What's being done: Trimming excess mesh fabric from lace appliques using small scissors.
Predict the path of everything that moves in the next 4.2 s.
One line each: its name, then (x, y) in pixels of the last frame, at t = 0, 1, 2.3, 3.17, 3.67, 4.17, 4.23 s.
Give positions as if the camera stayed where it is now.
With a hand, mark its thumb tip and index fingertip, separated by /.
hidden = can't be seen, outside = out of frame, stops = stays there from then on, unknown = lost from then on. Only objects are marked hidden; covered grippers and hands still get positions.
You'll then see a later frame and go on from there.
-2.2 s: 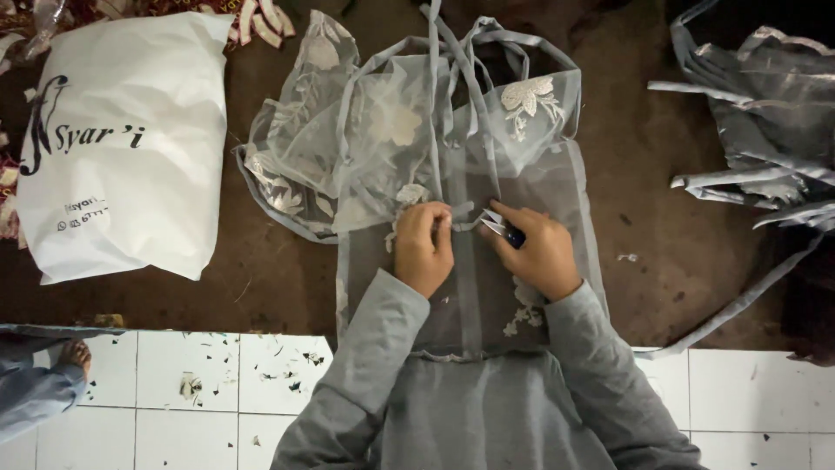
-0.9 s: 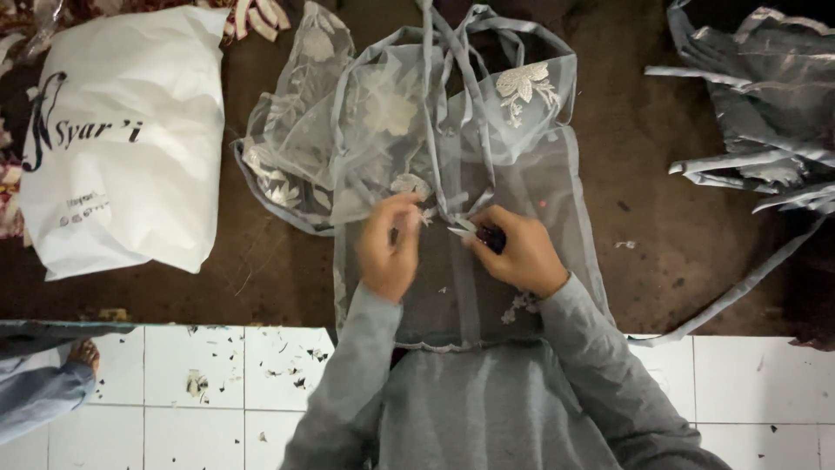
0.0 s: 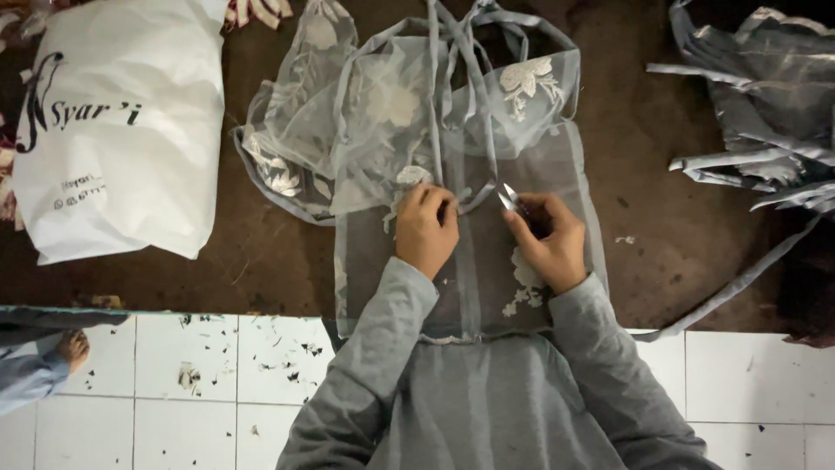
small dark-handled thread snips: (517, 205) (485, 221) (556, 259) (620, 200) hidden hidden hidden
sheer grey mesh garment with lace flowers and straps: (459, 193) (459, 194) (471, 230) (472, 225) (517, 55) (513, 77) (491, 120)
left hand: (454, 201)/(451, 199) (452, 196)/(448, 198) (476, 328)/(478, 330) (387, 268)/(337, 244) (354, 245)/(343, 245) (279, 139)/(282, 130) (302, 184)/(299, 176)
right hand: (504, 212)/(518, 198) (476, 223)/(487, 218) (521, 261)/(514, 257) (575, 204)/(619, 215) (653, 83)/(640, 69) (744, 201)/(732, 156) (707, 207)/(699, 169)

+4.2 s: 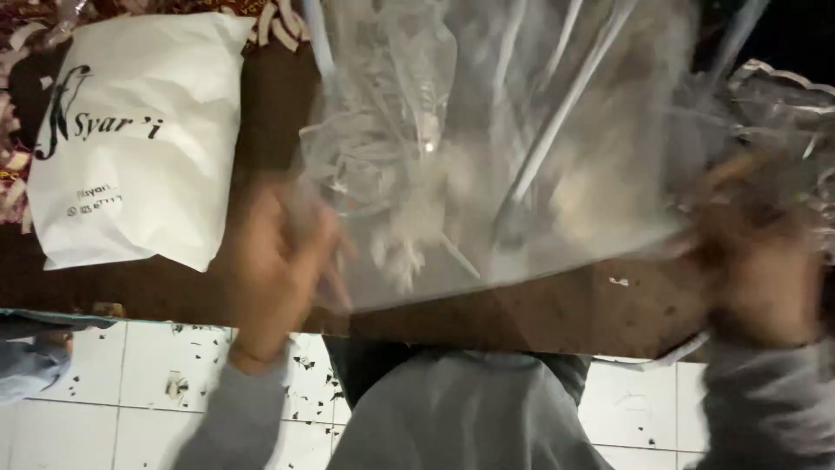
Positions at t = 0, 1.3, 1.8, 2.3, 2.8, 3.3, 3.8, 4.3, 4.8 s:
small dark-handled thread snips: hidden (549, 265) (549, 263) (514, 269) (488, 256) (487, 258) (505, 262) (533, 251) (531, 249)
sheer grey mesh garment with lace flowers and straps: (509, 150) (458, 210) (463, 203) stops
left hand: (328, 204)/(323, 196) (431, 260)/(412, 254) (460, 252)/(455, 247) (455, 246)/(455, 245) (461, 250)/(460, 253) (458, 250)/(459, 251) (443, 254)/(449, 253) (243, 282)/(269, 288) (436, 232)/(442, 197)
right hand: (708, 239)/(701, 203) (533, 264)/(548, 247) (533, 264)/(548, 249) (504, 275)/(509, 245) (480, 262)/(484, 244) (478, 261)/(485, 246) (492, 265)/(502, 247) (521, 253)/(529, 238) (519, 252)/(531, 236)

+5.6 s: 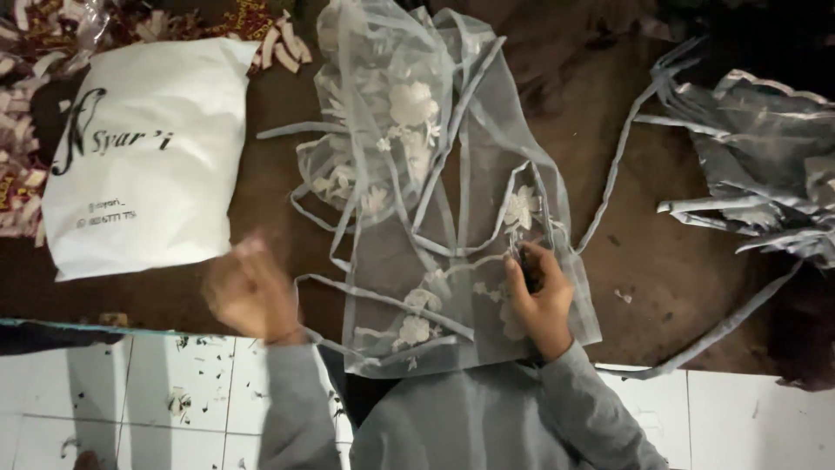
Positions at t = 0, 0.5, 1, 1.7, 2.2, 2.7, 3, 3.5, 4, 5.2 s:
small dark-handled thread snips: (524, 257) (520, 257) (519, 258) (518, 258) (513, 249) (514, 249) (516, 248) (508, 255) (506, 277) (487, 276)
sheer grey mesh garment with lace flowers and straps: (454, 213) (454, 213) (464, 215) (450, 223) (450, 225) (449, 226) (450, 223) (445, 226) (442, 228) (451, 230)
left hand: (253, 241)/(259, 236) (284, 258)/(291, 263) (440, 256)/(435, 221) (474, 267)/(455, 239) (462, 261)/(456, 242) (454, 254)/(451, 242) (469, 264)/(459, 253) (468, 262)/(474, 259) (466, 267)/(461, 257) (459, 255)/(459, 252)
right hand: (510, 259)/(520, 245) (507, 261)/(519, 246) (495, 271)/(514, 226) (493, 259)/(503, 228) (497, 250)/(509, 240) (498, 248)/(511, 244) (497, 247)/(509, 245) (480, 247)/(488, 265) (492, 242)/(489, 252) (477, 280)/(484, 262)

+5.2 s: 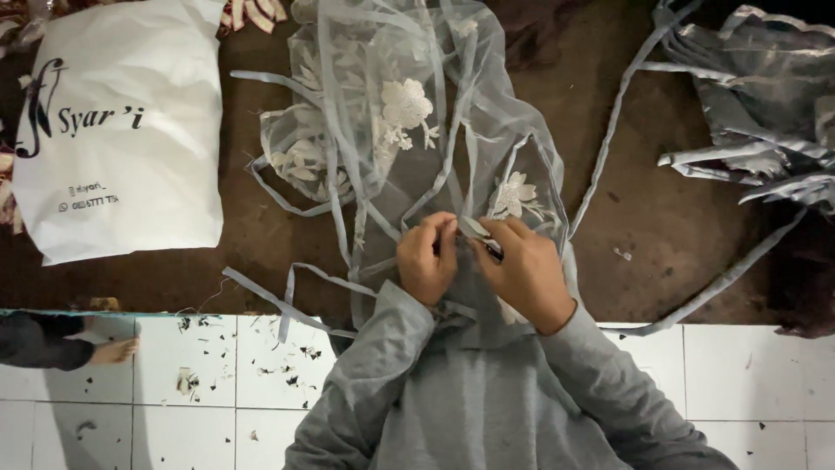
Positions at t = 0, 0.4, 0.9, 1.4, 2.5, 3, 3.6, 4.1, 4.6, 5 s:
small dark-handled thread snips: (483, 239) (479, 232) (497, 238) (478, 240) (585, 219) (609, 232) hidden hidden (644, 205) (654, 228)
sheer grey mesh garment with lace flowers and straps: (444, 193) (444, 191) (444, 192) (444, 191) (441, 199) (437, 198) (460, 193) (441, 188) (420, 182) (434, 192)
left hand: (453, 218)/(453, 215) (454, 220)/(454, 219) (447, 219)/(450, 217) (449, 221)/(455, 218) (335, 238)/(329, 248) (347, 285)/(338, 299) (391, 177)/(359, 134) (334, 172)/(320, 148) (291, 184)/(272, 164) (546, 262)/(565, 239)
right hand: (472, 244)/(479, 224) (474, 234)/(478, 217) (481, 238)/(488, 222) (470, 242)/(472, 229) (579, 228)/(585, 210) (579, 219)/(616, 194) (588, 178)/(606, 182) (617, 194)/(647, 204) (616, 200)/(624, 211) (626, 213)/(626, 215)

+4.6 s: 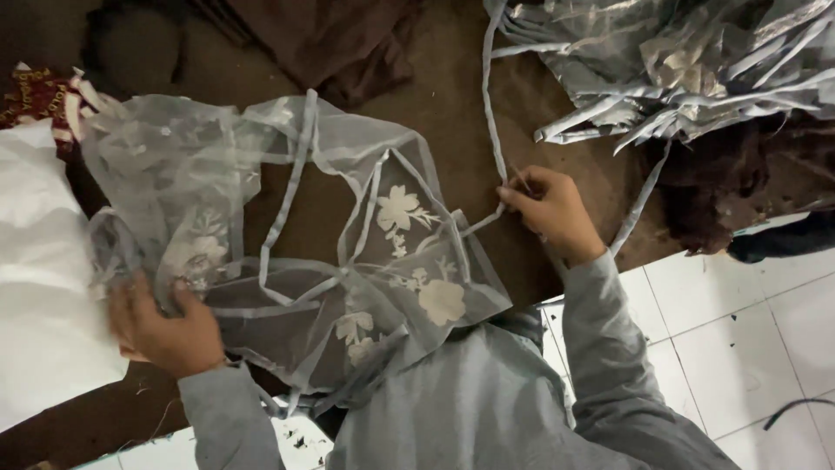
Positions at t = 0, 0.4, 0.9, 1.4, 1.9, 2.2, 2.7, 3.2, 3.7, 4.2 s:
small dark-handled thread snips: (527, 187) (540, 208) (522, 243) (499, 235) (501, 248) (519, 237) (472, 241) (468, 245) (507, 228) (486, 241)
sheer grey mesh garment with lace flowers and straps: (313, 235) (316, 249) (315, 252) (318, 251) (310, 257) stops
left hand: (181, 283)/(152, 271) (457, 272)/(465, 245) (361, 247)/(353, 262) (457, 245)/(453, 233) (460, 246)/(455, 238) (453, 239)/(450, 236) (443, 237)/(443, 232) (442, 236)/(442, 232) (349, 275)/(356, 277) (452, 263)/(452, 228)
right hand: (502, 190)/(513, 197) (511, 202)/(513, 202) (501, 250)/(521, 229) (500, 246)/(494, 219) (494, 256)/(492, 232) (502, 243)/(504, 216) (472, 253)/(472, 236) (461, 247)/(458, 236) (484, 232)/(490, 209) (467, 247)/(464, 232)

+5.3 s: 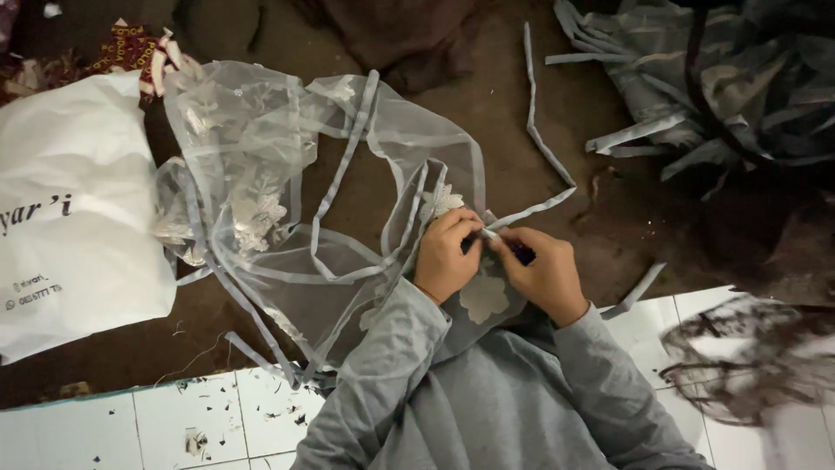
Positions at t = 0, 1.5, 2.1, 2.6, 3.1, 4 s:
small dark-handled thread snips: (515, 249) (509, 247) (508, 246) (513, 246) (565, 257) (557, 262)
left hand: (482, 237)/(484, 230) (480, 236)/(481, 230) (480, 238)/(481, 233) (481, 239)/(480, 234) (479, 258)/(477, 247) (481, 242)/(469, 241)
right hand: (493, 244)/(500, 233) (492, 253)/(511, 220) (492, 252)/(511, 221) (487, 251)/(512, 210) (521, 266)/(527, 257) (513, 252)/(515, 246)

